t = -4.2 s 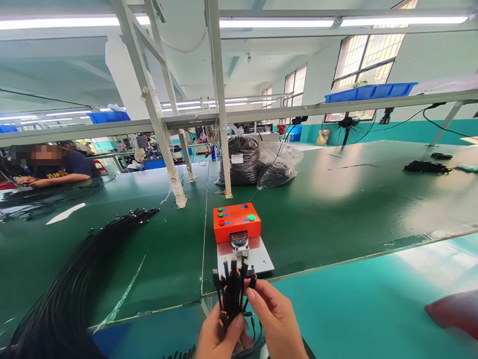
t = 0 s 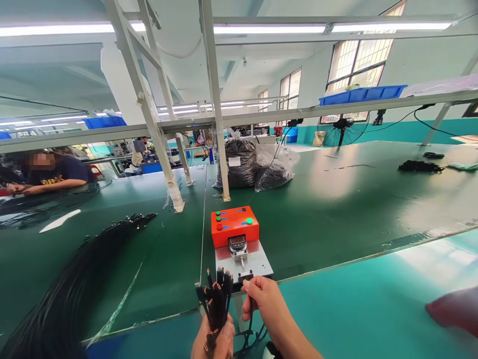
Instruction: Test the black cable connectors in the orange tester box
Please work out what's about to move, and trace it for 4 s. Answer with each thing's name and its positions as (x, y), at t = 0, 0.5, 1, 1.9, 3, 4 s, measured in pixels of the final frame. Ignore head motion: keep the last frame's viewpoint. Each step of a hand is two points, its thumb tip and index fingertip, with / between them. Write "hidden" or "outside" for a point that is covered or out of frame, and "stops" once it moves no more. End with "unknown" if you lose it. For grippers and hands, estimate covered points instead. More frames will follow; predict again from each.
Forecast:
bundle of black cables: (217, 302) (221, 303) (225, 304) (214, 300) (229, 296) (218, 292)
right hand: (244, 281)/(247, 294) (259, 307)/(254, 287) (240, 313)/(240, 301) (247, 288)/(252, 300) (244, 296)/(238, 296) (244, 280)/(250, 294)

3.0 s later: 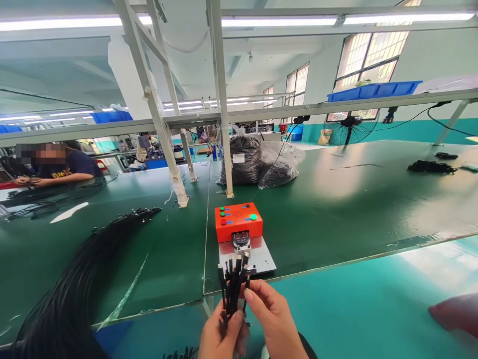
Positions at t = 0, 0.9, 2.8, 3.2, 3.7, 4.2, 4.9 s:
bundle of black cables: (232, 288) (222, 284) (238, 319) (241, 307) (231, 309) (228, 308) (210, 296)
left hand: (240, 302)/(242, 307) (233, 300)/(233, 308) outside/(251, 314) (246, 321)/(247, 341) (241, 318)/(248, 336) (247, 315)/(250, 322) (225, 292)/(229, 308)
right hand: (248, 289)/(242, 288) (247, 274)/(253, 287) (222, 317)/(220, 311) (257, 274)/(243, 270) (252, 280)/(235, 274) (242, 298)/(233, 311) (252, 279)/(250, 292)

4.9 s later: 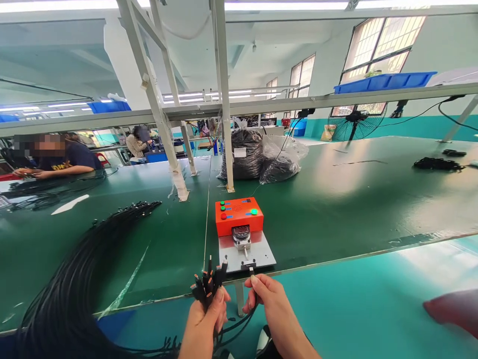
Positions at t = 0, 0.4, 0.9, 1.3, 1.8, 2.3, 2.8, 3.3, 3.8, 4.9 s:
bundle of black cables: (208, 289) (203, 292) (206, 294) (222, 295) (222, 298) (220, 296) (228, 298) (207, 294) (211, 295) (206, 296)
left hand: (223, 285)/(227, 301) (219, 287)/(228, 292) (222, 294)/(227, 301) (239, 302)/(244, 312) (232, 297)/(237, 305) unknown
right hand: (251, 273)/(248, 286) (250, 267)/(246, 279) (249, 274)/(244, 286) (248, 309)/(239, 294) (250, 276)/(251, 286) (249, 268)/(247, 276) (250, 296)/(241, 289) (249, 276)/(248, 291) (246, 266)/(243, 277) (250, 277)/(248, 290)

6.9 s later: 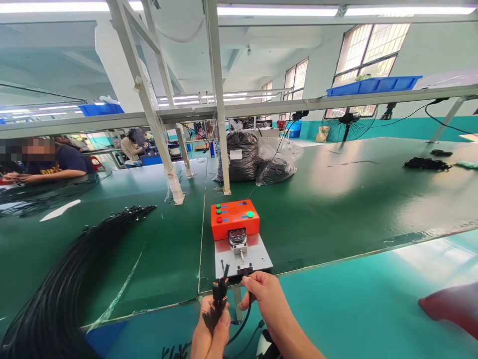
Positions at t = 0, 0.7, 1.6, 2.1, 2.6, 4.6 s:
bundle of black cables: (217, 304) (204, 305) (214, 303) (227, 308) (207, 302) (219, 299)
left hand: (227, 302)/(226, 306) (223, 301)/(230, 308) (219, 302)/(224, 306) (235, 309)/(236, 318) (218, 296)/(222, 302) (224, 304)/(225, 310)
right hand: (244, 274)/(247, 286) (245, 282)/(237, 290) (243, 278)/(245, 291) (240, 292)/(232, 295) (244, 275)/(245, 290) (243, 298)/(245, 311)

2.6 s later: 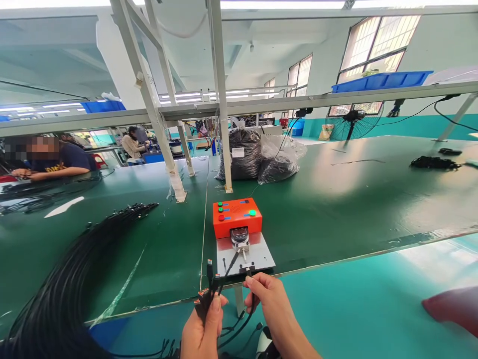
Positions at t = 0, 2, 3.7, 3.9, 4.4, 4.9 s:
bundle of black cables: (208, 300) (221, 297) (220, 294) (229, 304) (220, 297) (221, 295)
left hand: (220, 295)/(224, 300) (226, 302)/(227, 309) (223, 300)/(231, 306) (237, 313)/(244, 311) (223, 302)/(230, 299) (223, 299)/(225, 305)
right hand: (246, 273)/(247, 289) (244, 297)/(247, 310) (244, 322)/(240, 330) (246, 295)/(238, 282) (248, 279)/(242, 286) (248, 276)/(242, 284)

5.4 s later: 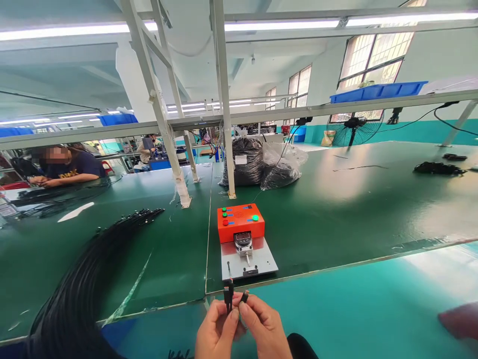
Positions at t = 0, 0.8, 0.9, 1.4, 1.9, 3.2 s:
bundle of black cables: (230, 300) (231, 291) (230, 289) (241, 293) (234, 295) (247, 299)
left hand: (236, 302)/(236, 308) (233, 297)/(238, 295) (232, 296)/(238, 294) (241, 299)/(240, 311) (237, 294)/(238, 303) (252, 307)/(243, 317)
right hand: (242, 298)/(232, 303) (249, 270)/(247, 285) (249, 270)/(247, 284) (248, 292)/(241, 291) (253, 275)/(249, 291) (245, 293)/(242, 307)

